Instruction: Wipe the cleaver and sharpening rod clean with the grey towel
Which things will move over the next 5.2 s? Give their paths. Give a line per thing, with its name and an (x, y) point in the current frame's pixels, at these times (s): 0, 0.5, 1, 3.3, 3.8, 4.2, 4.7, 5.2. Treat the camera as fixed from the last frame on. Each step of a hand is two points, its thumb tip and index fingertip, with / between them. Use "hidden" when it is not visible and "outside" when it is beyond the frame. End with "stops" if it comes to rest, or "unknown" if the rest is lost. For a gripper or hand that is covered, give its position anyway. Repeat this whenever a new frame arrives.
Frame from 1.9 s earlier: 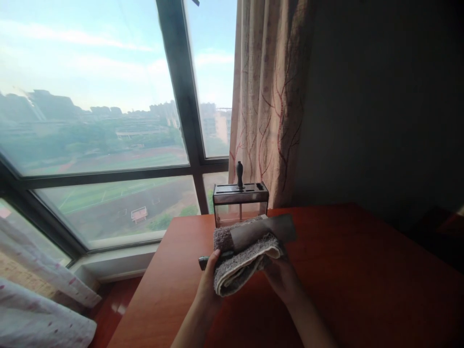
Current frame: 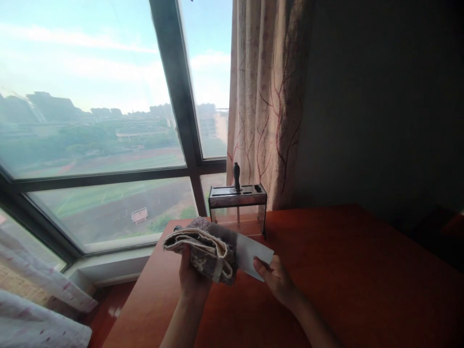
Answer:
cleaver with black handle: (244, 251) (232, 260) (232, 249) (234, 243) (242, 271) (238, 263) (239, 276) (235, 277)
grey patterned towel: (204, 247) hidden hidden hidden (209, 251) (203, 257) (210, 252) (207, 255)
right hand: (255, 259)/(254, 269) (249, 281)/(247, 283) (257, 256)/(256, 269) (261, 258)/(259, 264) (245, 281)/(244, 278) (244, 278)/(247, 291) (241, 282)/(239, 280) (238, 284)/(236, 279)

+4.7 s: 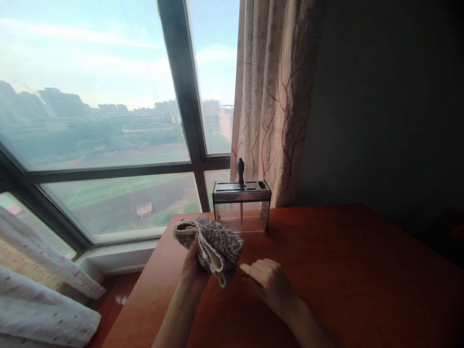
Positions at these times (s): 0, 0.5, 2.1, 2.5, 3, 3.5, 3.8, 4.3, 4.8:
cleaver with black handle: (241, 271) (237, 271) (238, 257) (239, 261) (230, 243) (232, 246) (230, 264) (233, 257) (231, 259)
grey patterned towel: (212, 246) (210, 249) (201, 248) (205, 249) (185, 250) (193, 246) (193, 245) (195, 246) (188, 247)
left hand: (202, 237)/(206, 232) (204, 239)/(206, 235) (198, 237)/(199, 233) (201, 236)/(201, 232) (156, 245)/(176, 227) (183, 236)/(191, 228) (187, 235)/(192, 231) (196, 238)/(197, 235) (186, 237)/(183, 234)
right hand: (243, 276)/(241, 274) (240, 278)/(238, 273) (247, 273)/(247, 279) (247, 278)/(252, 284) (265, 251)/(263, 268) (256, 260)/(255, 279) (244, 282)/(248, 295) (251, 268)/(250, 284) (250, 273)/(256, 284)

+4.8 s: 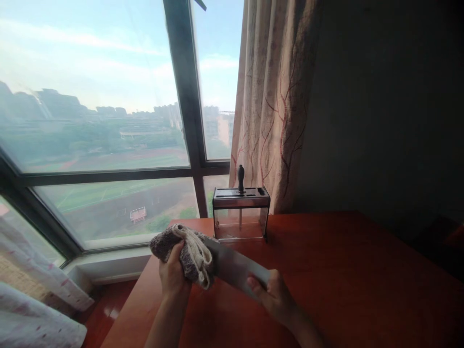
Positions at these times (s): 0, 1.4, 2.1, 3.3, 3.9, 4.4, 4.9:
cleaver with black handle: (231, 266) (235, 255) (234, 269) (232, 262) (233, 283) (237, 277) (229, 261)
grey patterned towel: (187, 253) hidden (201, 253) (196, 253) (198, 251) (210, 256) (204, 254)
right hand: (249, 280)/(256, 292) (260, 266)/(256, 276) (250, 285)/(258, 302) (251, 283)/(255, 298) (245, 294)/(252, 309) (247, 289)/(252, 305) (252, 271)/(245, 276)

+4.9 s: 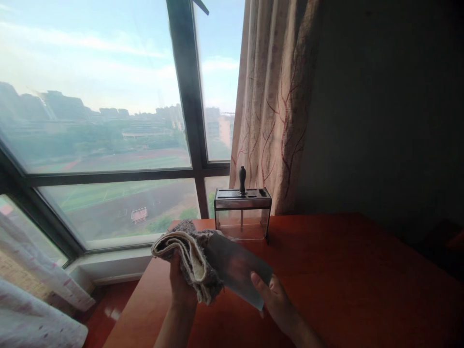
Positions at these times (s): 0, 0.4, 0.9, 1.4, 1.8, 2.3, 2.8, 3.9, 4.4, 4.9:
cleaver with black handle: (231, 263) (239, 265) (248, 266) (233, 269) (233, 271) (259, 261) (245, 257) (227, 230) (243, 239) (240, 175)
grey patterned towel: (206, 255) (201, 254) (216, 258) (205, 255) (197, 252) (232, 262) (217, 258) (243, 272) (249, 279) (237, 272)
right hand: (254, 273)/(246, 278) (256, 275)/(255, 274) (256, 277)/(257, 281) (252, 287)/(254, 292) (247, 292)/(245, 297) (254, 278)/(246, 282) (253, 275)/(257, 296) (237, 215)/(236, 191) (233, 199)/(231, 183) (238, 131)/(239, 114)

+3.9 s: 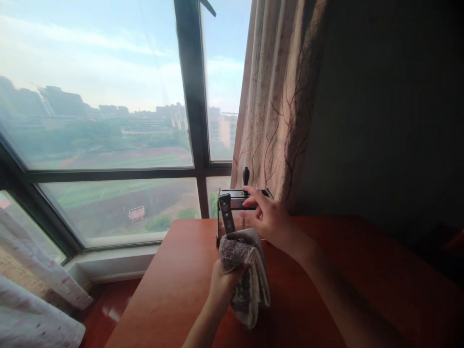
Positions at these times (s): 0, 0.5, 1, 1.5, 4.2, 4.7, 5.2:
cleaver with black handle: (231, 229) (251, 238) (250, 174) (234, 163) (228, 193) stops
grey patterned towel: (246, 272) (252, 278) (239, 271) (240, 273) hidden hidden (200, 255)
sharpening rod with black handle: (246, 180) (246, 180) hidden hidden (263, 139) (266, 223) (245, 260)
left hand: (248, 265)/(245, 260) (257, 272)/(257, 266) (238, 253)/(237, 250) (236, 251)/(237, 250) unknown
right hand: (242, 214)/(241, 190) (238, 198)/(236, 182) (245, 131)/(246, 114) (226, 125)/(226, 109) (270, 110)/(275, 99) (293, 215)/(302, 210) (270, 255)/(265, 266)

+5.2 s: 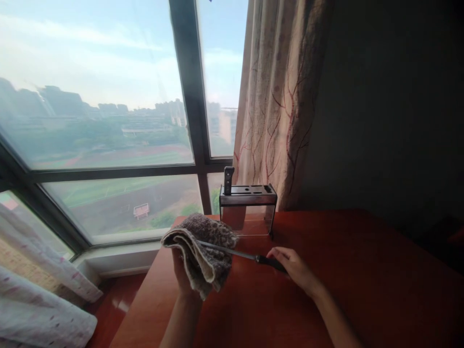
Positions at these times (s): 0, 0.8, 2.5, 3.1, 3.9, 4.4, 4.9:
grey patterned towel: (202, 251) (221, 254) hidden (209, 254) (208, 250) (194, 251) (192, 250)
sharpening rod with black handle: (248, 256) (244, 277) (255, 247) (256, 248) (240, 266) (228, 273) (228, 265)
left hand: (172, 244)/(188, 229) (210, 238)/(220, 236) unknown
right hand: (272, 250)/(268, 261) (241, 282)/(243, 294) (280, 251)/(278, 248) (287, 241)/(278, 247) (255, 266)/(250, 275) (245, 293)/(236, 277) (254, 272)/(250, 282)

